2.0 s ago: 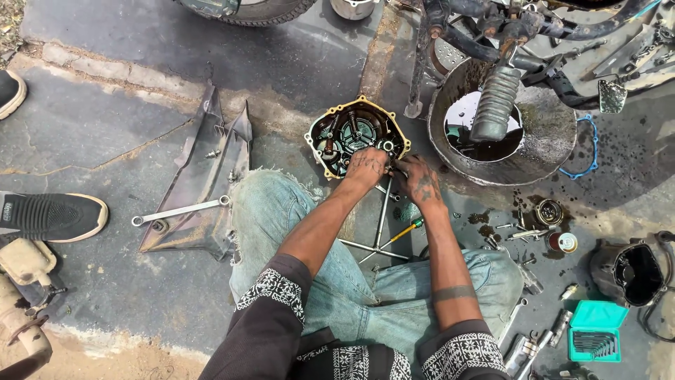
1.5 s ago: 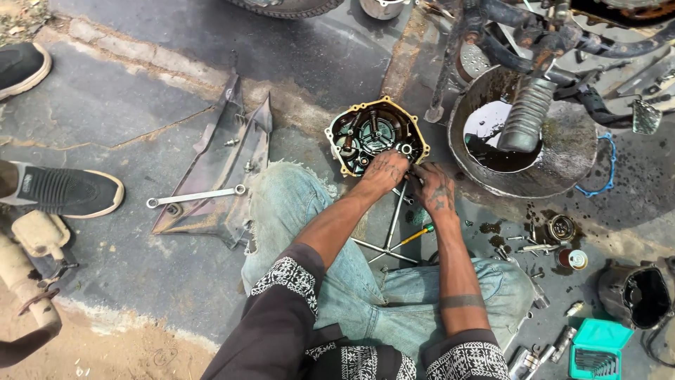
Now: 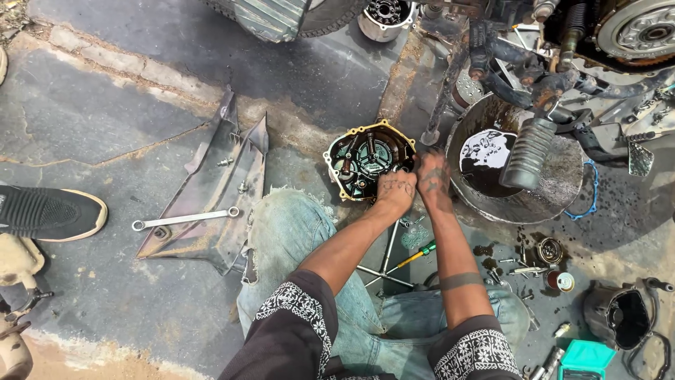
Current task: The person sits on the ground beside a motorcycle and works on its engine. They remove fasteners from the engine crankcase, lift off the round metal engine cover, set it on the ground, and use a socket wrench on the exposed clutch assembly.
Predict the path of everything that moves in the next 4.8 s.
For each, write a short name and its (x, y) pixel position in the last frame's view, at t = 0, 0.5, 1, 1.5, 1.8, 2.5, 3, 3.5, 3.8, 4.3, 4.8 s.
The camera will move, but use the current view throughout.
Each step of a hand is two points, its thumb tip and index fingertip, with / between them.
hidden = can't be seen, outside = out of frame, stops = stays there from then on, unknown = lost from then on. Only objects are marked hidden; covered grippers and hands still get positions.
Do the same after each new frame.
metal engine clutch cover: (370, 160) (369, 161) (366, 160) (372, 158) (373, 160) (379, 149) (380, 149) (379, 143) (378, 144) (377, 150) (376, 154)
left hand: (410, 183)/(409, 187) (410, 182)/(409, 186) (410, 184)/(409, 185) (414, 181)/(414, 184) (414, 181)/(413, 184) (406, 185)/(405, 182) (404, 179)/(404, 178) (402, 178)/(404, 169) (406, 174)/(408, 169) (407, 182)/(405, 181) (405, 183)/(404, 179)
right hand: (416, 157)/(417, 153) (415, 157)/(418, 153) (409, 156)/(416, 153) (419, 160)/(424, 154) (425, 160)/(424, 157) (424, 157)/(431, 150) (424, 155)/(429, 153) (421, 152)/(429, 147) (416, 159)/(425, 156) (412, 162)/(425, 170) (416, 168)/(423, 158)

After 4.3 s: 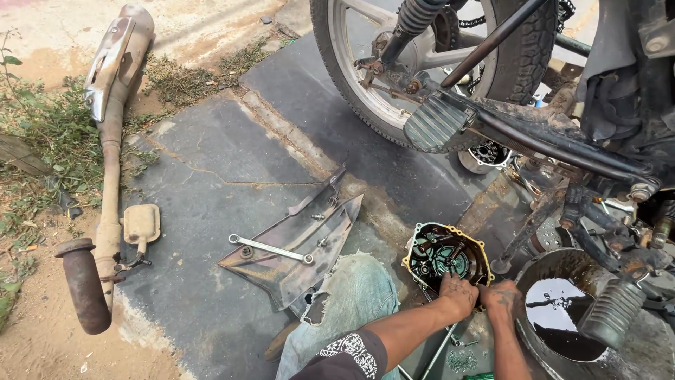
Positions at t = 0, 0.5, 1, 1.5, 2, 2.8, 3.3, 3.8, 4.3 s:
left hand: (470, 301)/(467, 300) (467, 301)/(467, 298) (473, 311)/(471, 305) (472, 318)/(471, 309) (465, 317)/(467, 309) (466, 317)/(471, 306) (471, 307)/(471, 305) (474, 307)/(472, 304) (469, 310)/(465, 311)
right hand: (478, 285)/(490, 298) (483, 291)/(492, 284) (484, 304)/(486, 297) (483, 311)/(485, 301) (478, 311)/(483, 306) (486, 317)/(490, 308) stops

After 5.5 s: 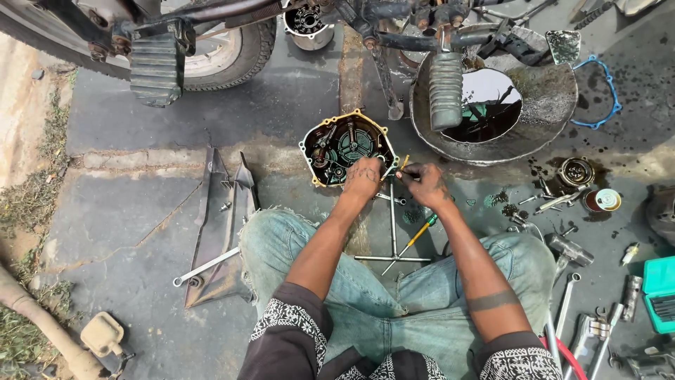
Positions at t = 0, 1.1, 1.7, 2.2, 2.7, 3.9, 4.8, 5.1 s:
metal engine clutch cover: (348, 149) (363, 154) (353, 151) (346, 148) (336, 151) (338, 153) (346, 156) (307, 144)
torn yellow gasket strip: (403, 166) (406, 170) (428, 171) (399, 166) hidden hidden hidden (383, 179)
left hand: (377, 170)/(381, 167) (397, 179)/(397, 172) (370, 170)/(370, 167) (357, 150)/(353, 143) (334, 125)/(331, 116) (332, 116)/(335, 119) (325, 118)/(327, 117) (338, 109)/(328, 98)
right hand: (398, 175)/(403, 173) (408, 174)/(410, 169) (429, 172)/(434, 168) (411, 172)/(419, 169) (349, 144)/(350, 138) (361, 125)/(361, 122) (375, 168)/(380, 170) (345, 164)/(351, 169)

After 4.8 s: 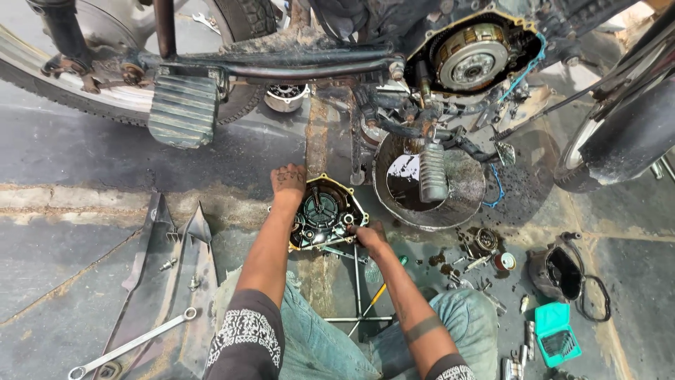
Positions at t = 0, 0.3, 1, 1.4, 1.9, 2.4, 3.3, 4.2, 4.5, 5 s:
metal engine clutch cover: (321, 213) (286, 198) (267, 187) (254, 182) stops
T-handle socket wrench: (358, 281) (358, 281) (358, 281) (358, 281) (358, 281) (370, 256) (446, 201) (450, 173) (470, 186) (472, 185)
left hand: (300, 175)/(299, 174) (328, 168)/(319, 157) (318, 183)/(313, 177) (323, 195)/(317, 180) (333, 231)/(328, 217) (344, 237)/(332, 216) (336, 239)/(328, 220) (371, 229)/(364, 207) (451, 192)/(451, 179) (465, 166)/(467, 151)
right hand: (347, 227)/(350, 229) (313, 221)/(317, 226) (289, 221)/(292, 221) (305, 236)/(306, 231) (404, 296)/(402, 284) (380, 274)/(372, 278) (457, 250)/(442, 229) (453, 241)/(468, 213) (482, 244)/(475, 228) (489, 238)/(476, 221)

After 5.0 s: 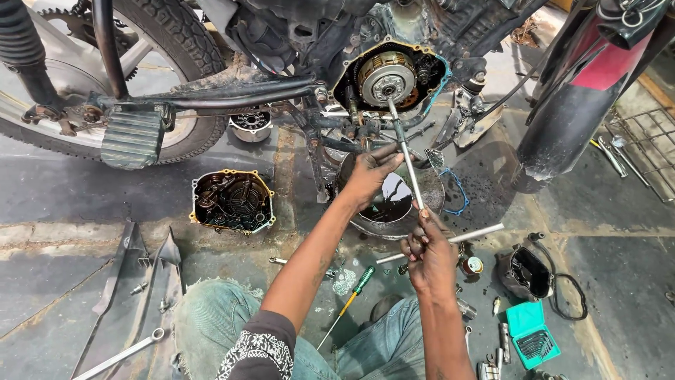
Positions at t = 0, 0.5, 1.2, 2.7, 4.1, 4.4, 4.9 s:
T-handle socket wrench: (411, 174) (409, 178) (412, 180) (389, 159) (395, 166) (398, 176) (401, 171)
left hand: (401, 158)/(405, 146) (396, 154)/(400, 146) (510, 277)/(469, 251) (380, 262)/(422, 196) (406, 228)/(401, 225) (407, 237)/(412, 230) (436, 237)/(422, 206)
right hand: (423, 214)/(413, 202) (425, 208)/(411, 199) (427, 212)/(411, 195) (378, 238)/(405, 207) (483, 230)/(465, 226) (495, 208)/(489, 212) (441, 260)/(422, 261)

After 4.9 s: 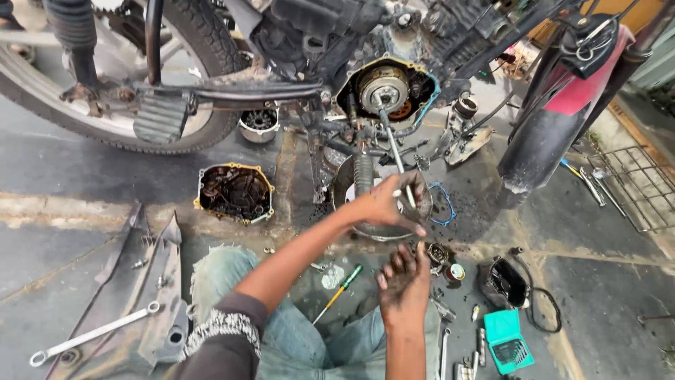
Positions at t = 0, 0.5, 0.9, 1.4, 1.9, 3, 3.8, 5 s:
T-handle socket wrench: (398, 158) (399, 154) (406, 154) (405, 155) (412, 164) (418, 157) (409, 167) (408, 170)
left hand: (425, 221)/(414, 193) (402, 198)/(413, 165) (403, 181)/(418, 159) (403, 176)/(410, 153) (407, 170)/(404, 138) (495, 232)/(458, 219) (407, 167)/(410, 146) (473, 258)/(459, 243)
right hand: (428, 243)/(411, 244) (400, 202)/(420, 186) (416, 198)/(413, 190) (408, 194)/(400, 184) (413, 201)/(414, 192) (424, 208)/(429, 195) (411, 206)/(409, 198) (421, 207)/(407, 196)

